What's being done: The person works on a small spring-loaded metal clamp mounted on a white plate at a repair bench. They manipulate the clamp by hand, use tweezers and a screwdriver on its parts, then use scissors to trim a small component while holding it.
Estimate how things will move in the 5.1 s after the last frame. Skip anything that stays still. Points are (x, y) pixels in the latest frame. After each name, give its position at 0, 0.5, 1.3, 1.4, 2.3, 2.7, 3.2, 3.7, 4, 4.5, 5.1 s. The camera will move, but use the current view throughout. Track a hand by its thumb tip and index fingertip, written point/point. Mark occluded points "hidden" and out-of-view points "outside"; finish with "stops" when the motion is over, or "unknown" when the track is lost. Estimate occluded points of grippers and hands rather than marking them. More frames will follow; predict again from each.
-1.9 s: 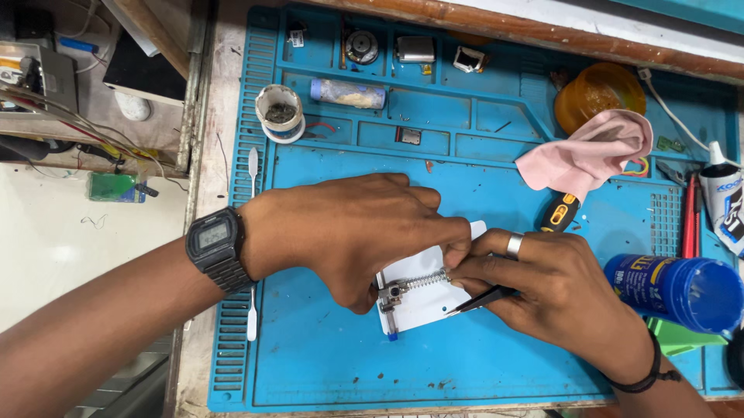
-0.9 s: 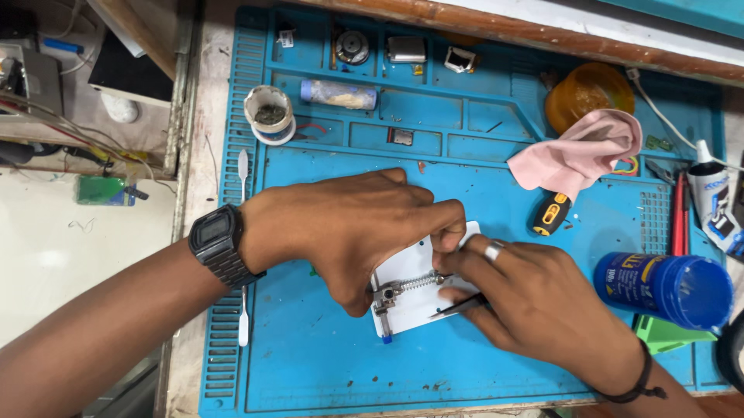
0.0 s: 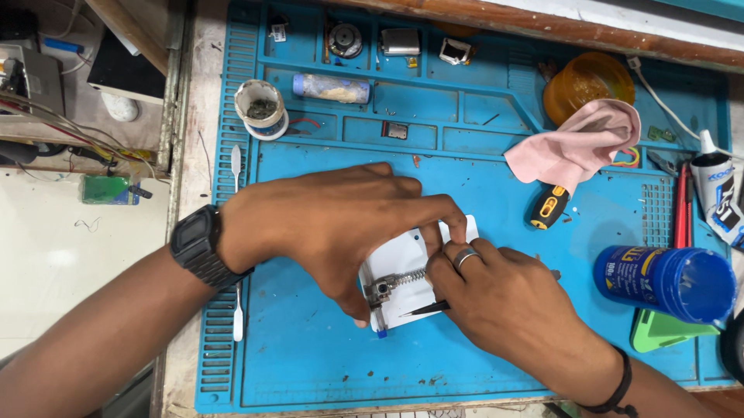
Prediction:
white plate with spring clamp: (421, 275) (420, 270) (415, 263) (417, 264) (424, 272) (416, 269) (417, 265) (418, 267) (417, 265) (432, 226) (438, 231)
black tweezers: (474, 297) (478, 289) (481, 263) (486, 268) (495, 278) (480, 284) (478, 287) (466, 281) (461, 283) (492, 244) (511, 282)
left hand: (356, 322)/(448, 242) (341, 313)/(446, 233) (345, 332)/(405, 234) (354, 335)/(403, 229) (370, 347)/(376, 260) (366, 336)/(371, 258) (370, 331)/(370, 254) (368, 335)/(373, 258) (369, 329)/(372, 247) (376, 284)/(385, 179) (429, 378)/(421, 364)
right hand: (455, 287)/(455, 273) (443, 280)/(454, 272) (442, 276)/(441, 253) (449, 277)/(446, 256) (466, 278)/(444, 259) (456, 282)/(428, 260) (459, 278)/(440, 255) (438, 287)/(446, 262) (427, 290)/(441, 273) (463, 248)/(488, 224) (523, 270)/(507, 241)

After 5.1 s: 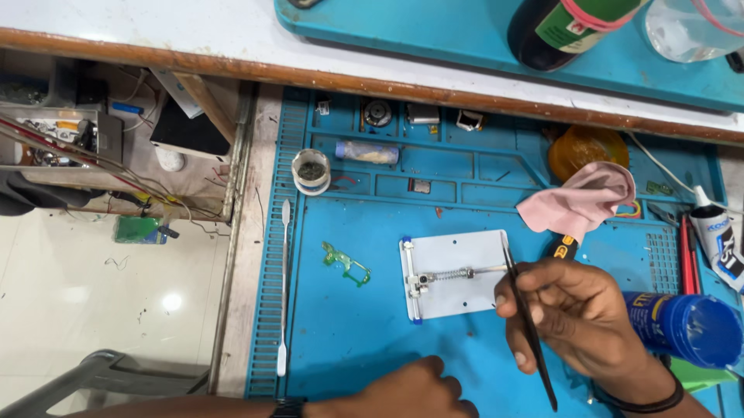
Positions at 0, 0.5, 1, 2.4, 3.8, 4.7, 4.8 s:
black tweezers: (529, 325) (552, 293) (496, 284) (488, 267) (483, 276) stops
left hand: outside/(441, 412) (416, 315)/(439, 292) (427, 297)/(430, 278) (415, 320)/(409, 280) (409, 280)/(415, 279) stops
right hand: (540, 314)/(523, 285) (549, 309)/(521, 279) (458, 297)/(450, 283) (460, 284)/(470, 281) (452, 294)/(467, 293) (455, 298)/(448, 277) (456, 298)/(445, 281)

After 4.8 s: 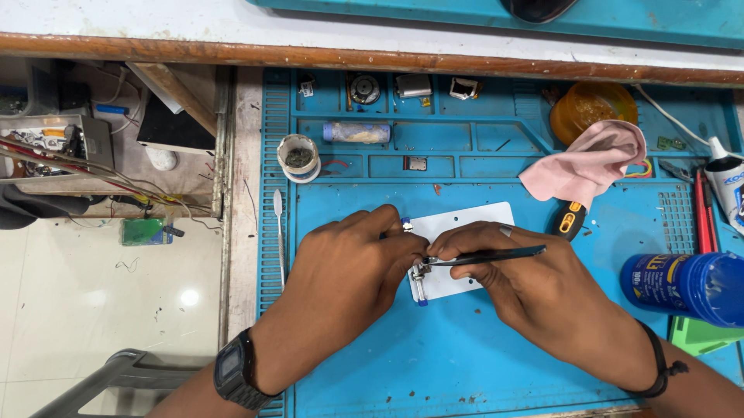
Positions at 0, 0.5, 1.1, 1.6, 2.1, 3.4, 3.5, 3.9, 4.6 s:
black tweezers: (488, 257) (471, 250) (469, 255) (458, 254) (544, 222) (439, 251) (437, 252) (437, 243) (471, 246)
left hand: (407, 261)/(416, 258) (407, 263)/(413, 258) (421, 313)/(409, 259) (422, 306)/(416, 251) (420, 290)/(414, 253) (412, 274)/(401, 262) (410, 274)/(398, 266) (409, 267)/(401, 251) (396, 275)/(403, 251)
right hand: (463, 275)/(450, 258) (478, 267)/(450, 266) (459, 276)/(434, 260) (459, 275)/(431, 264) (495, 247)/(483, 238) (437, 266)/(429, 248) (436, 265)/(428, 249) (439, 261)/(431, 245) (474, 255)/(461, 236)

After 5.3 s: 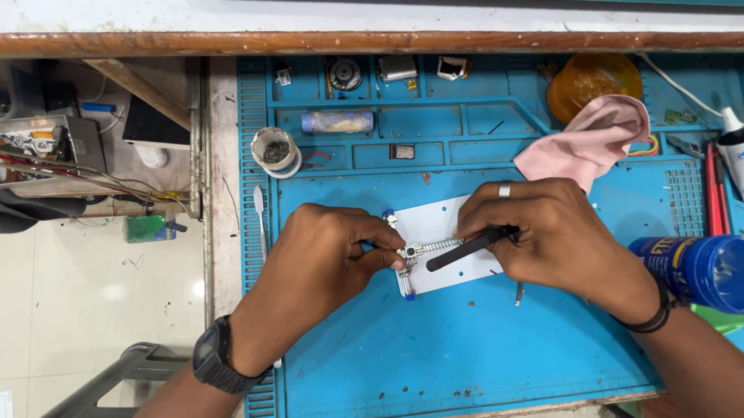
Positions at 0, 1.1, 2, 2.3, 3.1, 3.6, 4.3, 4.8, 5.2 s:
black tweezers: (482, 242) (463, 236) (531, 206) (537, 191) (537, 237) (499, 207) (494, 222) (473, 224) (473, 220)
left hand: (400, 260)/(402, 246) (390, 258)/(389, 249) (378, 243)/(379, 223) (390, 221)/(388, 222) (427, 257)/(418, 247) (398, 251)/(409, 233) (418, 252)/(415, 242) (398, 249)/(413, 239) (391, 247)/(414, 238)
right hand: (505, 241)/(469, 232) (468, 242)/(468, 231) (504, 198)/(482, 210) (519, 216)/(476, 208) (459, 257)/(464, 235) (448, 237)/(460, 212) (443, 253)/(467, 251) (434, 256)/(446, 246) (434, 250)/(451, 242)

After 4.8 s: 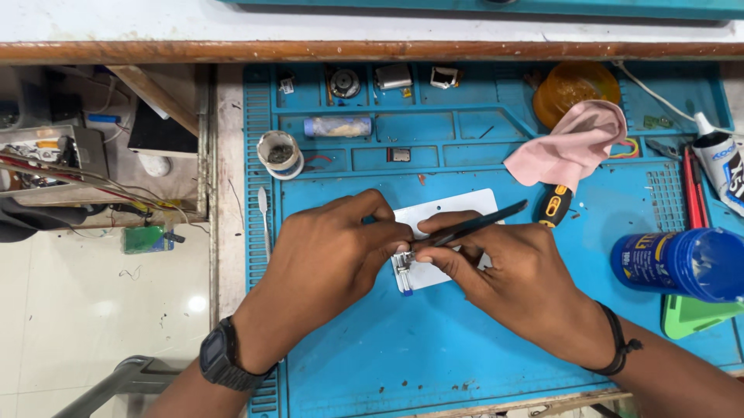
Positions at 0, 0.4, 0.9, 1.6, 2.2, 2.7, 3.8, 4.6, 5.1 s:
black tweezers: (467, 226) (467, 222) (462, 222) (463, 221) (472, 225) (465, 221) (451, 220) (454, 216) (462, 217)
right hand: (430, 257)/(442, 248) (430, 252)/(447, 244) (427, 249)/(439, 240) (424, 249)/(432, 234) (427, 246)/(444, 239) (426, 247)/(441, 239) (421, 246)/(430, 238) (423, 243)/(434, 237) (427, 241)/(435, 229)

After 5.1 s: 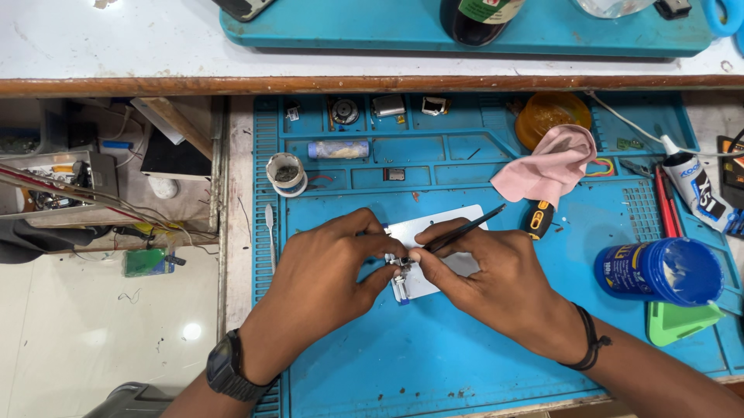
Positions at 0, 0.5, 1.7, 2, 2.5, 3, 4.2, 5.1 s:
left hand: (392, 275)/(401, 257) (393, 265)/(397, 257) (388, 272)/(401, 257) (404, 271)/(405, 256) (406, 265)/(399, 263) (409, 266)/(399, 264) (392, 271)/(400, 255) (398, 273)/(401, 254)
right hand: (423, 257)/(430, 246) (421, 258)/(430, 245) (419, 259)/(427, 250) (420, 257)/(426, 246) (416, 256)/(424, 246) (425, 260)/(424, 243) (418, 266)/(425, 258) (419, 269)/(420, 257)

